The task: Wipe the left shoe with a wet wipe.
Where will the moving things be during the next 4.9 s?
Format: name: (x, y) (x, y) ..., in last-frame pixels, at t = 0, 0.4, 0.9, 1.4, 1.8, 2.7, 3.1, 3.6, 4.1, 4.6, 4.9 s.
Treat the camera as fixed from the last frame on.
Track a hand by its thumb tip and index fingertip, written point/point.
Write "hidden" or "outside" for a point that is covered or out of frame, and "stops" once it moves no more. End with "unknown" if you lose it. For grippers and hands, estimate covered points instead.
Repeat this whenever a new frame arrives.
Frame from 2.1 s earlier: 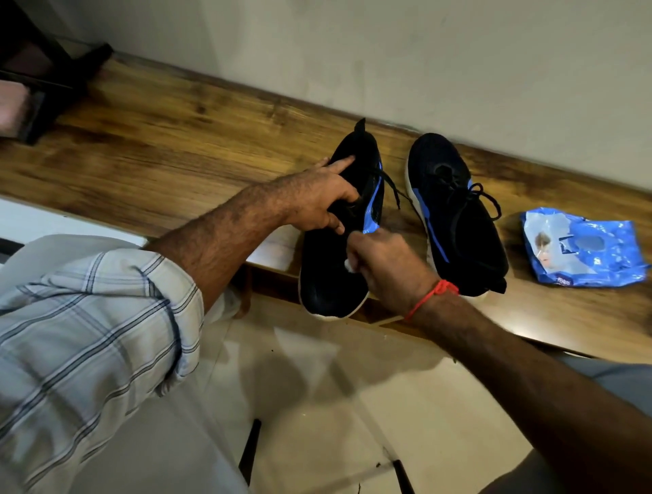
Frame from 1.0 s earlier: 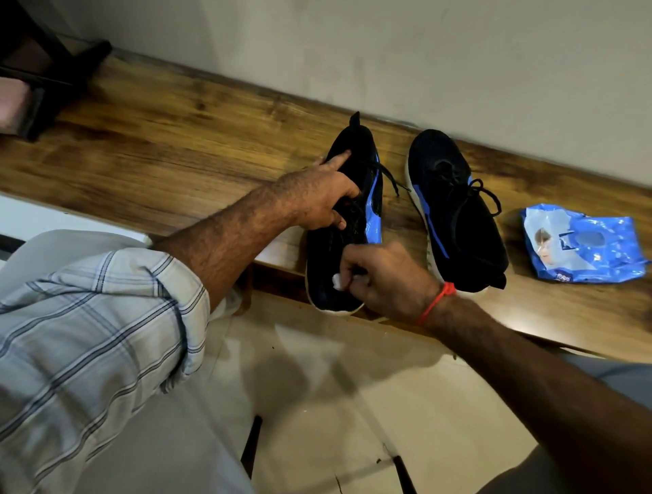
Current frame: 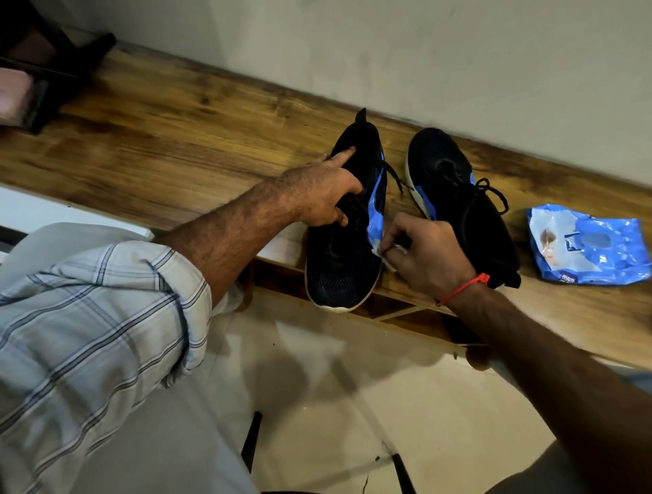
black sneaker with blue stripe: (349, 218) (350, 220) (351, 217) (342, 219) (340, 219) (340, 234) (343, 237) (343, 231) (342, 233) (345, 240) (344, 238)
white wet wipe: (381, 253) (342, 304) (371, 258) (378, 270) (382, 237) (363, 222) (363, 226) (379, 198) (344, 234) (358, 232) (344, 244)
left hand: (342, 221)/(352, 199) (342, 223)/(353, 200) (343, 221)/(352, 206) (340, 212)/(359, 188) (368, 188)/(355, 191) (386, 168)/(378, 190) (389, 176)/(377, 198) (381, 167)/(372, 190) (383, 170)/(370, 193) (385, 178)/(371, 199) (385, 178)/(370, 198)
right hand: (384, 246)/(385, 247) (335, 295)/(341, 295) (379, 250)/(374, 249) (375, 254)/(373, 252) (384, 233)/(380, 225) (369, 218)/(363, 213) (375, 222)/(362, 219) (390, 204)/(381, 197) (358, 230)/(351, 225) (372, 229)/(365, 231) (355, 245)/(349, 242)

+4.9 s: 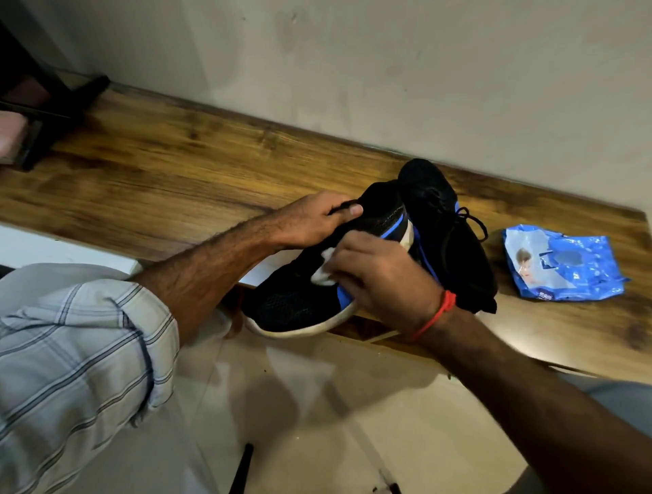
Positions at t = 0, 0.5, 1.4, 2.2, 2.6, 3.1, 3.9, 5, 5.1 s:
black sneaker with blue stripe: (326, 264) (332, 261) (331, 263) (321, 258) (319, 265) (330, 253) (322, 249) (336, 252) (331, 244)
white wet wipe: (324, 270) (399, 216) (405, 201) (386, 211) (385, 213) (435, 189) (365, 220) (428, 194) (423, 191)
left hand: (363, 206)/(350, 224) (358, 205)/(354, 222) (369, 226)/(351, 237) (351, 229)/(357, 231) (351, 235)/(357, 236) (351, 226)/(363, 227) (343, 218)/(342, 226) (364, 209)/(376, 202) (361, 194)/(375, 196)
right hand: (335, 270)/(329, 268) (406, 220)/(405, 217) (414, 200)/(406, 189) (391, 213)/(390, 209) (391, 215)/(392, 213) (441, 180)/(434, 174) (374, 231)/(370, 228) (425, 198)/(419, 185) (421, 196)/(417, 186)

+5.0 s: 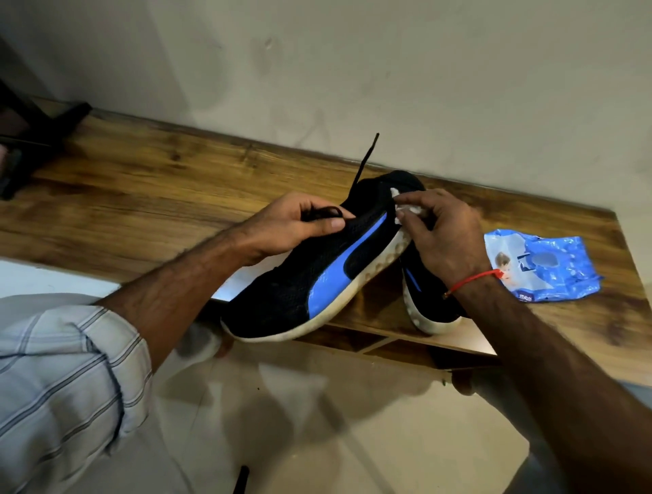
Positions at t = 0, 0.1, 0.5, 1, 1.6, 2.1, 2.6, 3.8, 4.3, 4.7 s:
black sneaker with blue stripe: (318, 267) (313, 259) (315, 253) (300, 265) (299, 264) (301, 264) (306, 262) (326, 265) (328, 266) (334, 268)
white wet wipe: (403, 206) (399, 204) (267, 314) (338, 264) (331, 262) (303, 283) (283, 328) (291, 317) (296, 317) (299, 340)
left hand: (342, 223)/(354, 216) (339, 209)/(353, 210) (336, 209)/(349, 212) (334, 223)/(335, 212) (314, 243)/(312, 209) (314, 242)/(310, 213) (320, 242)/(311, 215) (338, 236)/(310, 223) (340, 240)/(314, 224) (344, 245)/(322, 228)
right hand: (401, 210)/(394, 198) (397, 208)/(393, 199) (279, 313)/(276, 312) (343, 262)/(337, 257) (331, 266)/(327, 257) (312, 291)/(305, 288) (280, 318)/(283, 319) (304, 333)/(294, 331) (301, 318)/(300, 323) (299, 332)/(289, 331)

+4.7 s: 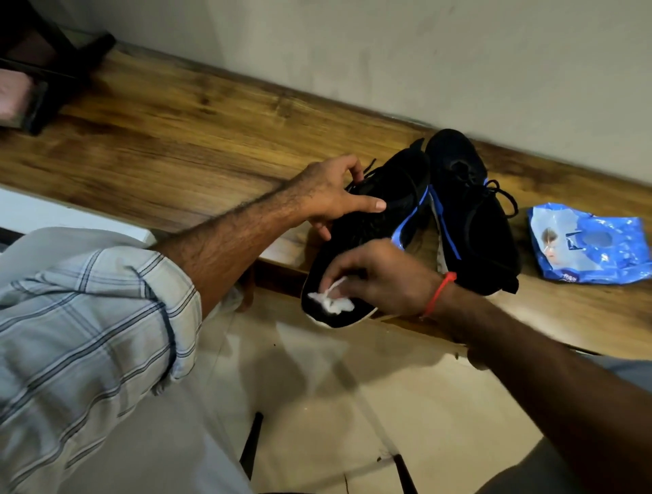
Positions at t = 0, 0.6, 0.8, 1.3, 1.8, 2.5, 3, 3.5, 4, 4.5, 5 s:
black sneaker with blue stripe: (370, 230) (368, 231) (367, 231) (368, 230) (369, 232) (369, 233) (352, 223) (363, 231) (362, 230) (362, 226) (341, 234)
white wet wipe: (332, 299) (353, 263) (327, 280) (315, 289) (307, 305) (323, 315) (389, 216) (366, 266) (352, 314) (345, 324) (423, 200)
left hand: (385, 206)/(360, 186) (384, 202)/(358, 183) (384, 203)/(358, 184) (381, 203)/(360, 185) (385, 205)/(362, 185) (386, 205)/(362, 186) (355, 176)/(352, 158) (385, 198)/(370, 198) (381, 203)/(368, 199) (375, 189)/(367, 197) (384, 177)/(367, 198)
right hand: (332, 291)/(323, 289) (355, 268)/(346, 258) (338, 283)/(324, 276) (322, 287)/(318, 293) (317, 307)/(314, 318) (322, 319)/(316, 321) (390, 204)/(383, 202) (365, 260)/(357, 255) (356, 314)/(343, 311) (342, 313)/(338, 310) (420, 211)/(414, 186)

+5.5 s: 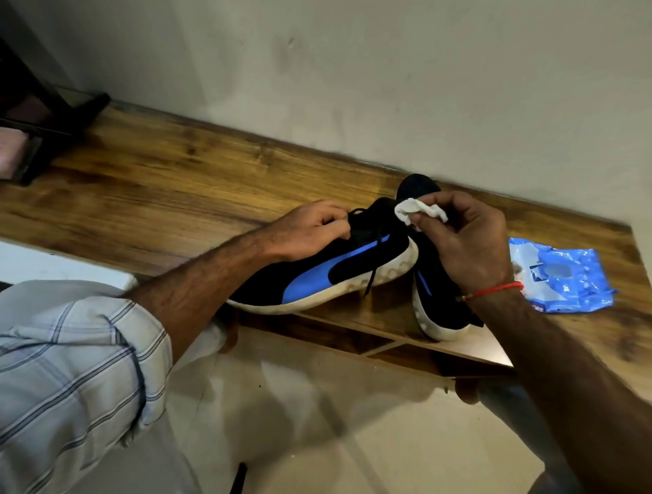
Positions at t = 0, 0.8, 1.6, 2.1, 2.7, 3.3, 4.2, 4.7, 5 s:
black sneaker with blue stripe: (322, 264) (317, 260) (361, 244) (378, 233) (353, 226) (360, 224) (361, 232) (324, 212) (325, 228)
white wet wipe: (418, 211) (391, 241) (449, 196) (444, 192) (373, 208) (392, 203) (400, 208) (368, 213) (334, 211)
left hand: (348, 231)/(347, 244) (341, 216)/(334, 235) (353, 222)/(350, 230) (385, 184)/(402, 184) (355, 177)/(382, 188) (358, 174)/(385, 175) (357, 182)/(381, 192) (302, 156)/(338, 162) (314, 168)/(340, 168)
right hand: (411, 213)/(416, 198) (395, 248)/(387, 232) (435, 206)/(437, 197) (433, 196)/(437, 185) (392, 217)/(383, 198) (407, 214)/(401, 208) (408, 213)/(401, 205) (383, 226)/(372, 211) (342, 231)/(336, 217)

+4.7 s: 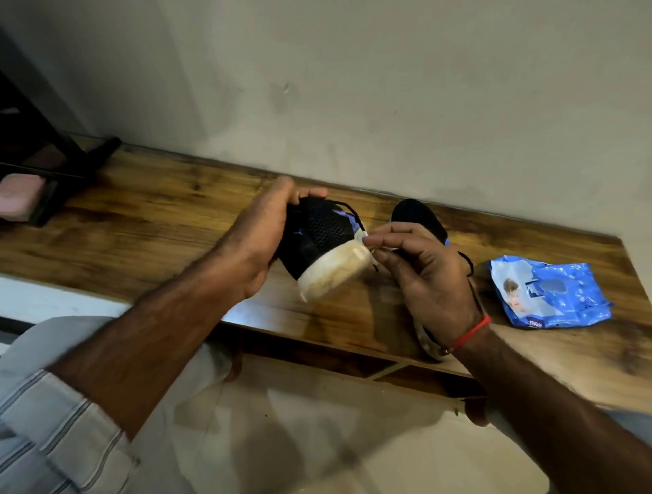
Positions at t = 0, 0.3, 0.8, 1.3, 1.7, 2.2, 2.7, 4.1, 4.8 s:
black sneaker with blue stripe: (322, 242) (324, 258) (339, 257) (337, 253) (336, 251) (346, 266) (343, 261) (327, 274) (337, 288)
white wet wipe: (364, 241) (331, 243) (352, 238) (349, 241) (400, 236) (382, 223) (399, 238) (436, 221) (399, 249)
left hand: (300, 193)/(333, 195) (311, 203)/(335, 201) (313, 214)/(339, 202) (300, 207)/(329, 206) (302, 209)/(320, 223) (320, 222)/(317, 247) (318, 219)/(319, 242) (328, 228)/(326, 254) (343, 231)/(309, 267)
right hand: (379, 253)/(367, 239) (339, 262)/(333, 249) (362, 246)/(352, 238) (358, 255)/(348, 246) (396, 229)/(393, 220) (395, 237)/(383, 225) (403, 237)/(396, 229) (440, 218)/(438, 200) (408, 241)/(397, 233)

